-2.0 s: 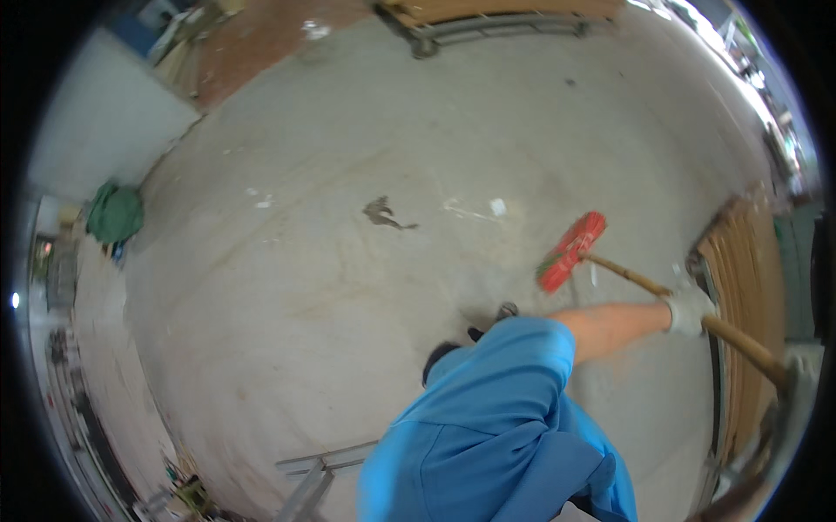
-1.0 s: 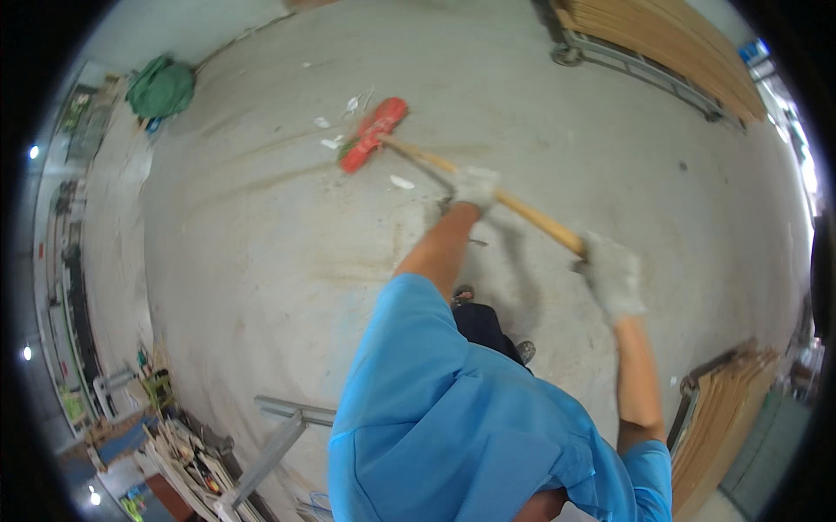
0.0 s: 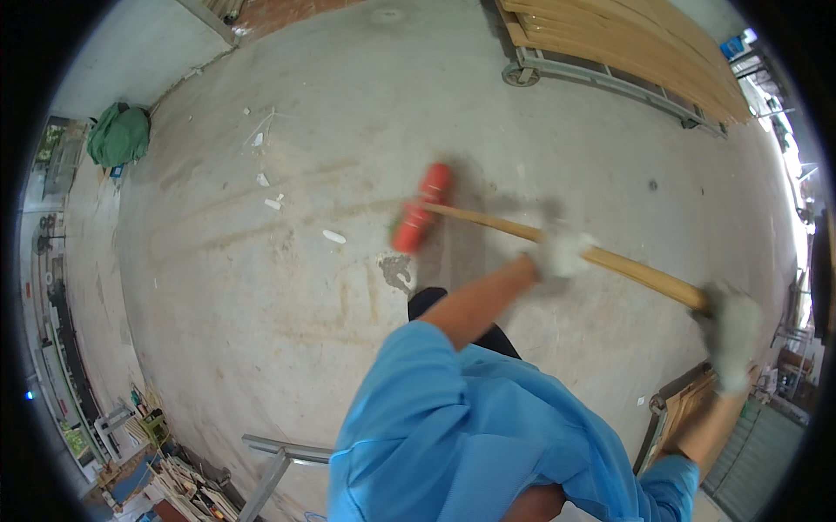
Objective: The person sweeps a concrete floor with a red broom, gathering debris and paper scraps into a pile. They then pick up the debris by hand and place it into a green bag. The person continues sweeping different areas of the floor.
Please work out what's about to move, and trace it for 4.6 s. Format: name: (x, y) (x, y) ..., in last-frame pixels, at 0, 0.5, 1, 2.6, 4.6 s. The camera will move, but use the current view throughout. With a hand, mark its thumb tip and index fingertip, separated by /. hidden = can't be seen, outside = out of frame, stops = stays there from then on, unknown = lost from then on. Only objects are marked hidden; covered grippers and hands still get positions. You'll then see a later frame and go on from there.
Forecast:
red broom with wooden handle: (496, 223) (470, 94) (425, 63) (198, 38) (118, 185)
left hand: (579, 261)/(582, 252) (571, 133)/(575, 122) (492, 78)/(491, 76) (213, 10)/(207, 11) (116, 142)/(112, 146)
right hand: (695, 310)/(705, 302) (711, 169)/(707, 142) (596, 34)/(587, 19) unknown

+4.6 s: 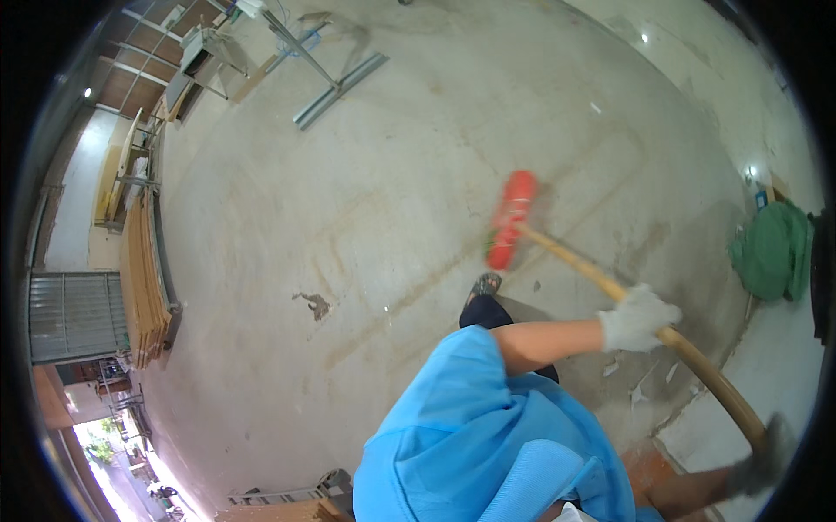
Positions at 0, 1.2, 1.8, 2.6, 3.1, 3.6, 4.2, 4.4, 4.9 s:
red broom with wooden handle: (581, 265) (618, 130) (439, 92) (619, 50) (623, 37) (646, 43) outside outside outside
left hand: (659, 338)/(667, 325) (694, 174)/(698, 165) (494, 113)/(497, 108) (675, 74)/(680, 70) (673, 82)/(676, 83) (683, 53)/(690, 55) outside outside outside/(394, 1)

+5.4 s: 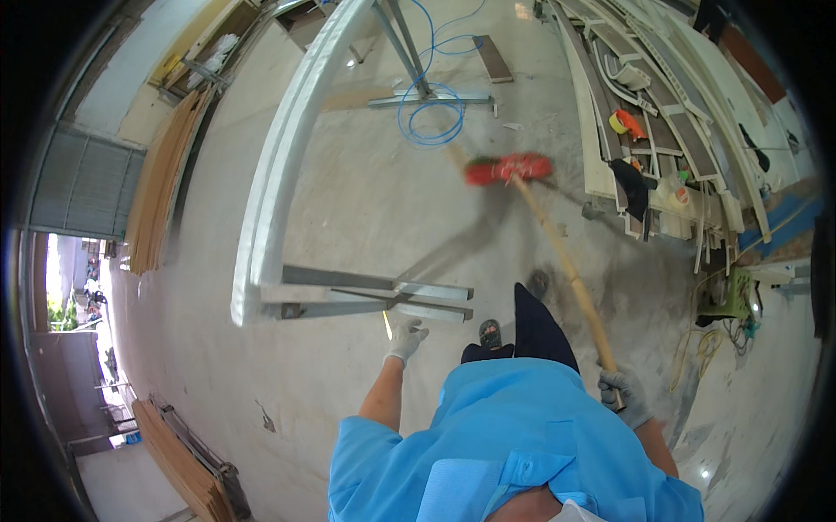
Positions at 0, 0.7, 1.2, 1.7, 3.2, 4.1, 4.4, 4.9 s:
red broom with wooden handle: (555, 241) (566, 93) (556, 137) (536, 22) (416, 31) (399, 43) (395, 45) (433, 7)
brown hollow panel offcut: (492, 59) (492, 59) (492, 59) (492, 59) (492, 59) (490, 67) (491, 68) (510, 47)
left hand: (427, 332)/(418, 323) (418, 233)/(415, 232) (416, 145)/(414, 150) (469, 83)/(463, 85) outside outside outside outside
right hand: (605, 371)/(601, 364) (601, 175)/(603, 180) (583, 262)/(583, 265) (547, 49)/(549, 53) (505, 82)/(505, 87) (498, 77)/(511, 78) (498, 77)/(508, 81) (522, 54)/(528, 58)

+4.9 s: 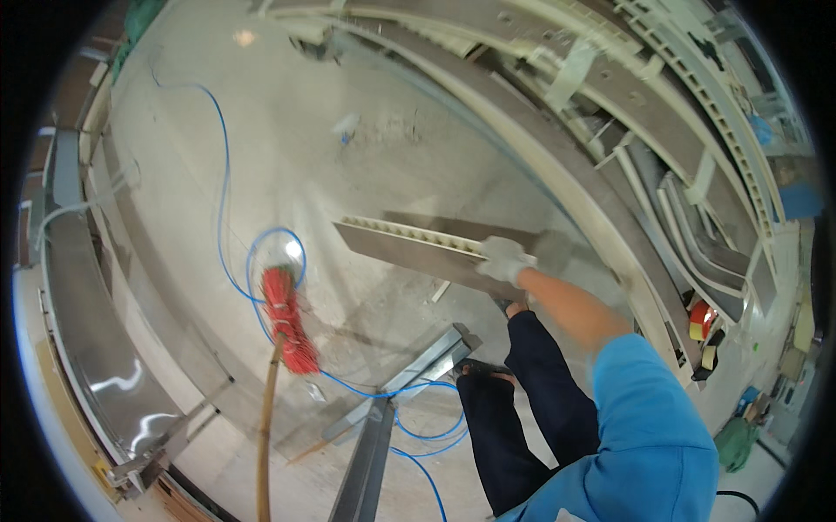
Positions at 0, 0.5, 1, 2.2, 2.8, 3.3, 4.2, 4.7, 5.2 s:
red broom with wooden handle: (268, 405) (266, 453) (269, 439) outside (770, 359) (451, 22) (235, 48) (211, 108) (106, 183)
brown hollow panel offcut: (431, 253) (620, 171) (547, 137) (548, 131) (548, 131) (548, 131) (548, 131) (548, 131) hidden
left hand: outside outside outside (718, 482)/(744, 465) (762, 264)/(773, 232) (617, 115)/(620, 94) (319, 62)/(330, 44) (313, 62)/(313, 50) (150, 54)/(140, 48)
right hand: (482, 269)/(488, 257) (678, 277)/(684, 268) (602, 229)/(603, 217) unknown

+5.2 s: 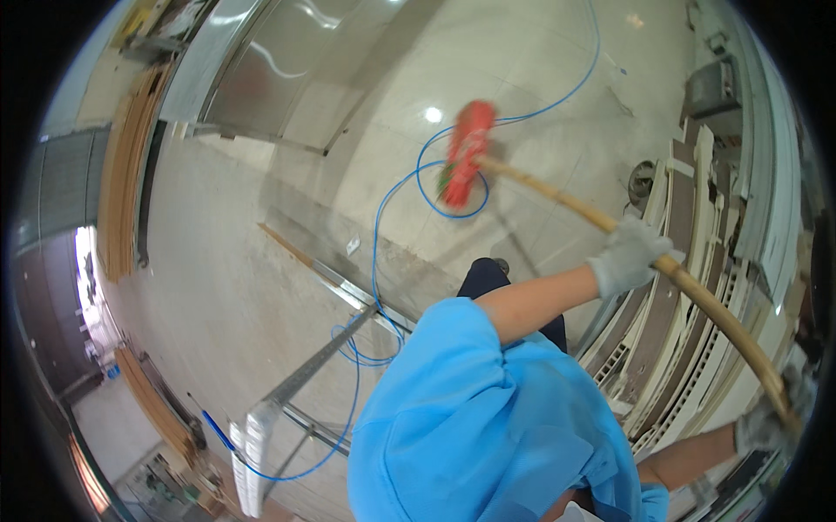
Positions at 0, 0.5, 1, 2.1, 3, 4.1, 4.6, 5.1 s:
red broom with wooden handle: (568, 202) (620, 141) (504, 132) outside outside outside outside outside
blue air hose: (411, 176) (503, 155) (578, 65) stops
left hand: (649, 265)/(660, 253) (665, 154)/(667, 150) (595, 112)/(597, 100) outside outside outside outside outside

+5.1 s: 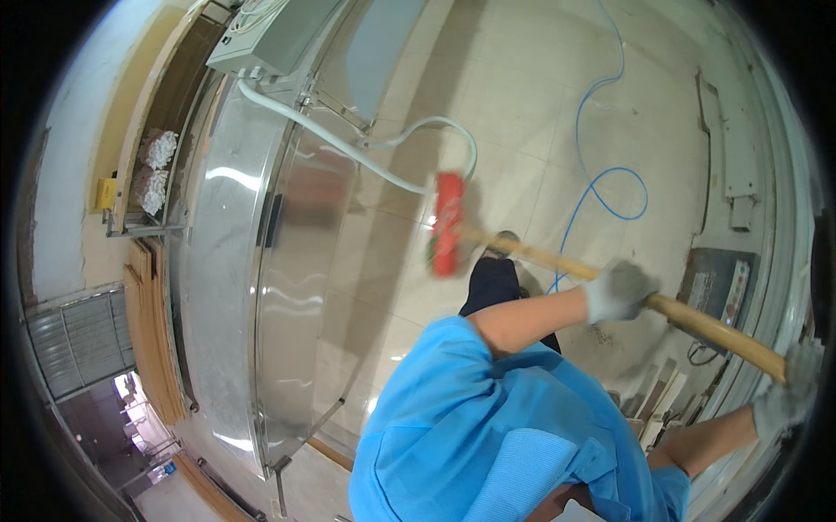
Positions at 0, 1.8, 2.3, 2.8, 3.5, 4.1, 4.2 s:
red broom with wooden handle: (549, 258) (580, 467) (609, 354) (592, 476) (690, 326) (686, 440) (696, 420)
blue air hose: (590, 187) (590, 187) (577, 194) (557, 172) stops
left hand: (636, 301)/(642, 294) (539, 518)/(547, 519) (563, 391)/(569, 392) (549, 515)/(551, 516) (644, 394)/(649, 384) (660, 450)/(665, 451) (656, 455)/(659, 457)

